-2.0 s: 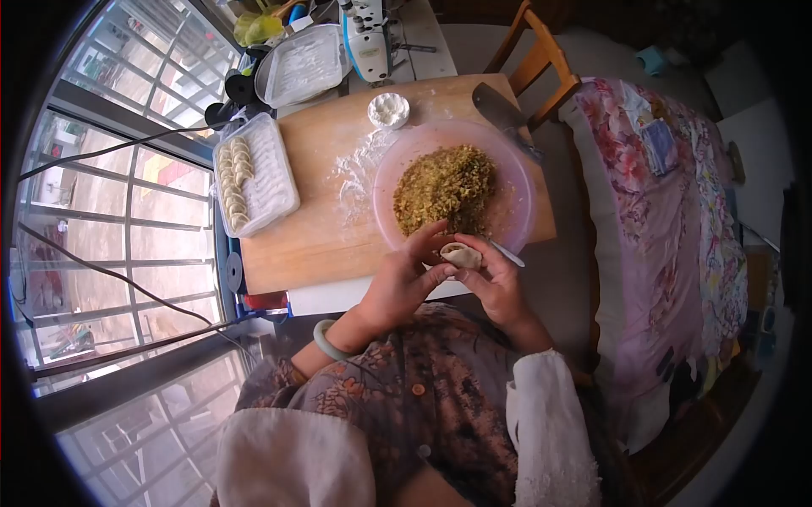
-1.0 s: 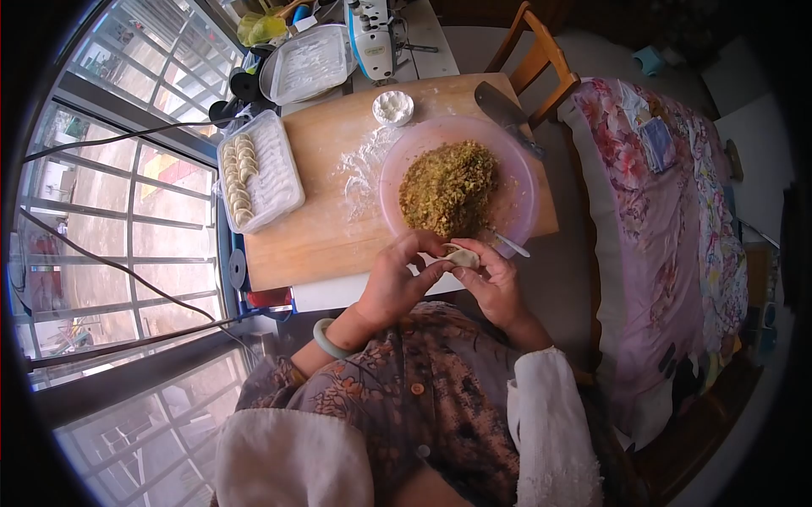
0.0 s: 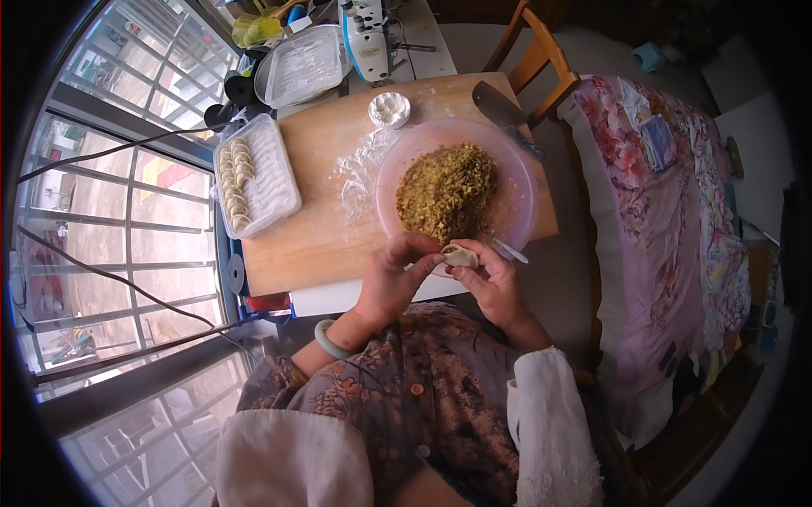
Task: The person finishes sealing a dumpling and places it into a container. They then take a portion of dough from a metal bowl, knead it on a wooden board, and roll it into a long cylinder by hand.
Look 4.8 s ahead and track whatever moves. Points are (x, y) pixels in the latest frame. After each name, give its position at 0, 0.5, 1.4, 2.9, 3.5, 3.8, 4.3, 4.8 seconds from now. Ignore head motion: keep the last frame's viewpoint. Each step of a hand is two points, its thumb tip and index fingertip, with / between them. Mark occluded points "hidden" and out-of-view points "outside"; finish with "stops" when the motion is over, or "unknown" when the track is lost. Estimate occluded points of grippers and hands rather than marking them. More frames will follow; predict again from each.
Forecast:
handmade dumpling: (459, 256) (459, 257) (454, 274) (452, 250) (447, 255) (442, 257) (439, 259) (422, 259)
left hand: (436, 260)/(432, 249) (440, 266)/(434, 243) (440, 273)/(440, 259) (428, 253)/(422, 259) (428, 257)/(422, 263) (421, 256)/(417, 265) (424, 260)/(416, 260) (416, 268)/(430, 257)
right hand: (454, 270)/(453, 244) (458, 271)/(454, 244) (452, 286)/(456, 256) (457, 257)/(453, 236) (451, 263)/(446, 243) (447, 266)/(442, 248) stops

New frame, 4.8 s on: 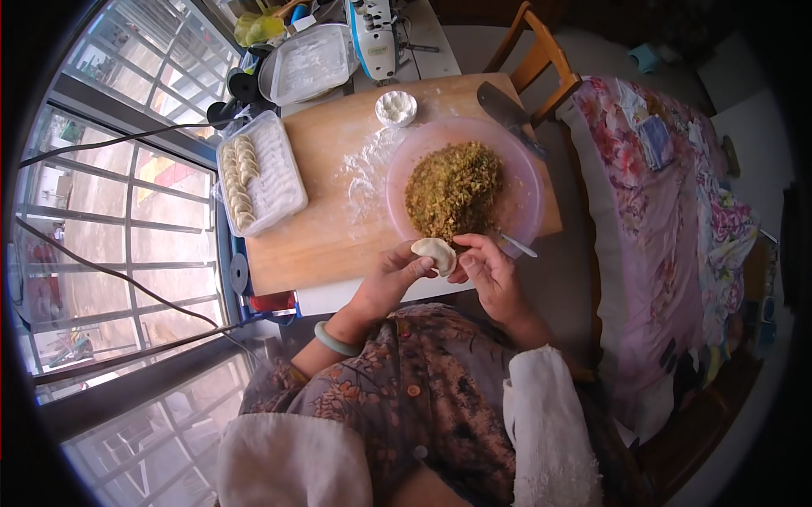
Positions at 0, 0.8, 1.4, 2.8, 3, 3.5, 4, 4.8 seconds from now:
handmade dumpling: (436, 253) (444, 282) (439, 273) (433, 259) (434, 260) (428, 253) (402, 246) hidden
left hand: (431, 262)/(443, 252) (438, 280)/(447, 263) (434, 270)/(443, 256) (414, 248)/(434, 249) (418, 250)/(436, 252) (409, 248)/(428, 242) (392, 249)/(400, 229) (315, 258)/(294, 228)
right hand: (461, 257)/(454, 247) (448, 262)/(456, 271) (452, 261)/(460, 275) (443, 274)/(445, 286) (446, 274)/(445, 282) (439, 277)/(433, 287) (414, 274)/(420, 239) (311, 242)/(307, 233)

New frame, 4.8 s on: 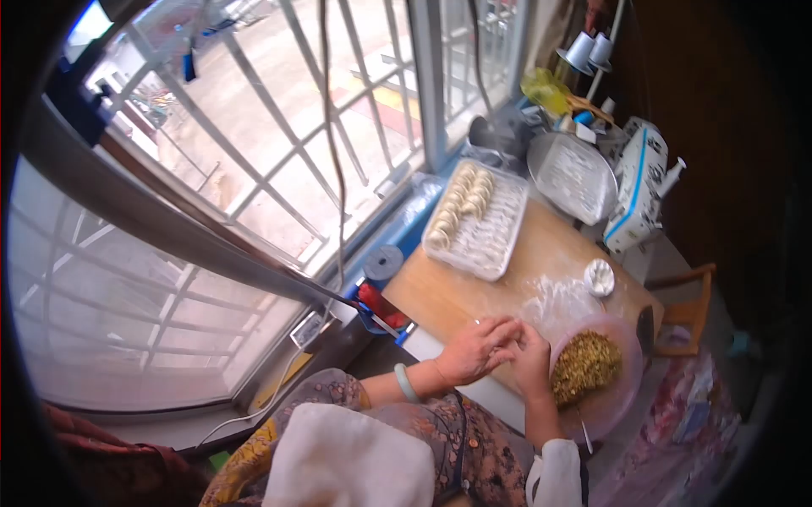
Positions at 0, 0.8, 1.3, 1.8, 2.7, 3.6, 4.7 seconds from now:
handmade dumpling: hidden (480, 237) (470, 218) stops
left hand: (512, 355)/(516, 321) (449, 324)/(452, 306) (457, 310)/(457, 289) (458, 309)/(457, 288) (459, 310)/(458, 289) (459, 304)/(455, 285) (449, 262)/(448, 271)
right hand: (505, 333)/(505, 323) (480, 242)/(483, 231) (470, 222)/(476, 214) (468, 222)/(475, 213) (485, 250)/(488, 246) (543, 384)/(539, 386) (550, 382)/(545, 383)

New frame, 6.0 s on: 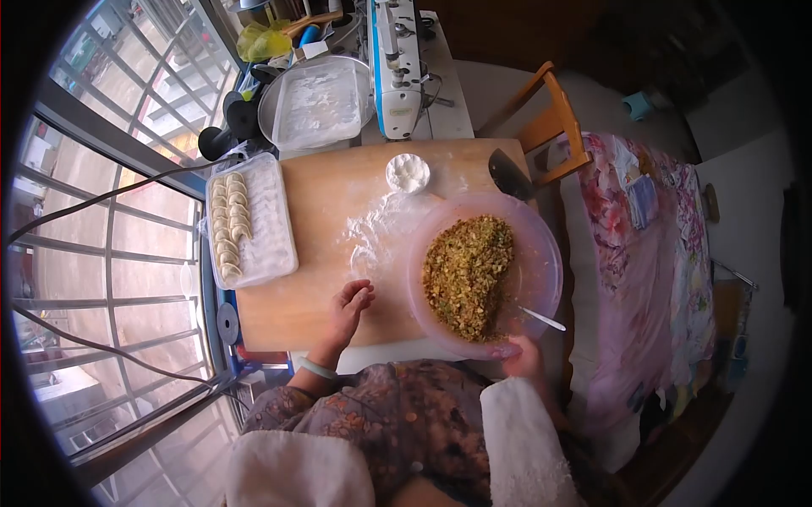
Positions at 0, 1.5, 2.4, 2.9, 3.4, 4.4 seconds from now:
pink bowl of filling with spoon: (485, 274) (485, 144) (481, 149) stops
dark cleaver: (510, 177) hidden hidden (528, 213) (538, 212) (533, 235)
left hand: (363, 290)/(369, 283) (356, 292)/(356, 284) (355, 291)/(356, 284) (469, 216)/(470, 215) (483, 199)/(485, 199) (351, 287)/(349, 280)
right hand: (514, 335)/(509, 322) (511, 185)/(510, 185) (520, 189)/(503, 193) (530, 225)/(536, 212) (541, 242)/(549, 230) (533, 245)/(542, 234)

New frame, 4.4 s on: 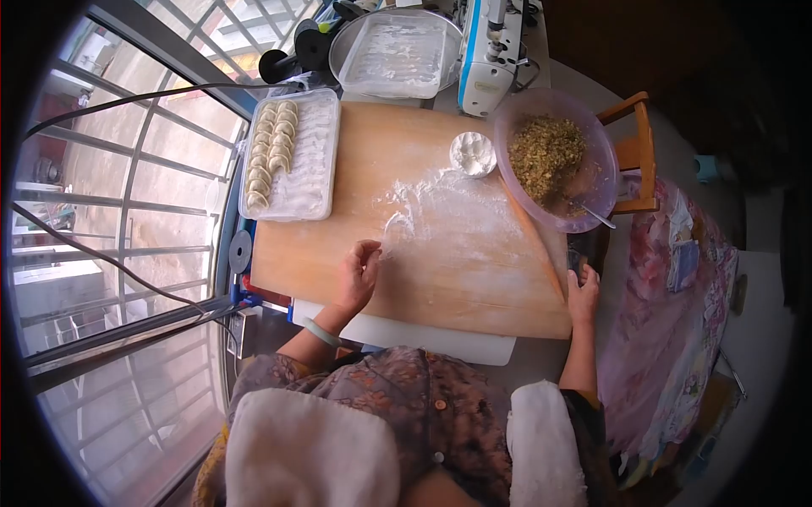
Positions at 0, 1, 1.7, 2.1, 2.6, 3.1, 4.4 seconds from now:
empty floured plastic tray: (395, 55) (395, 54) (360, 96) (333, 219) (289, 221) (296, 226) (307, 226)
lump of dough: hidden hidden hidden (367, 60) (380, 62) (392, 65) (394, 68)
left hand: (377, 254)/(377, 246) (367, 270)/(367, 237) (334, 253)/(323, 211) (299, 283)/(300, 253) (274, 293)/(268, 267) (282, 294)/(278, 275) (286, 290)/(284, 272)
right hand: (572, 272)/(584, 265) (423, 81)/(420, 92) (406, 172)/(400, 167) (407, 276)/(400, 254) (385, 72)/(394, 75) (392, 82)/(403, 80) (392, 83)/(417, 70)

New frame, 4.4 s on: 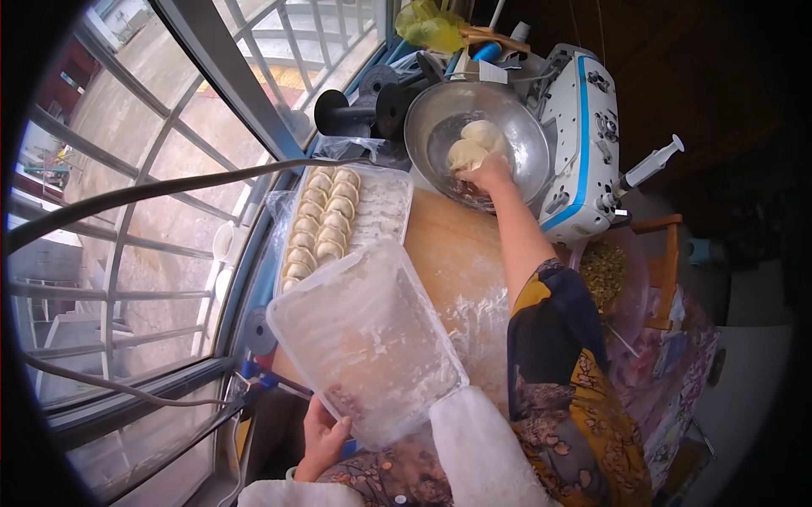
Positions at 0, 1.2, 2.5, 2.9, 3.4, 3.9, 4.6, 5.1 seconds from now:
empty floured plastic tray: (368, 342) (331, 373) (341, 243) stops
left hand: (349, 418)/(335, 386) (294, 416)/(296, 389) (280, 242)/(284, 238) (395, 285)/(394, 260) (465, 198)/(462, 197) (465, 198)/(460, 197) (464, 195)/(463, 197) (462, 197)/(468, 199)
right hand: (461, 172)/(488, 161) (466, 173)/(486, 160) (465, 173)/(484, 161) (467, 171)/(484, 159) (462, 167)/(484, 165) (459, 159)/(468, 165) (485, 163)/(481, 165) (471, 147)/(465, 151)

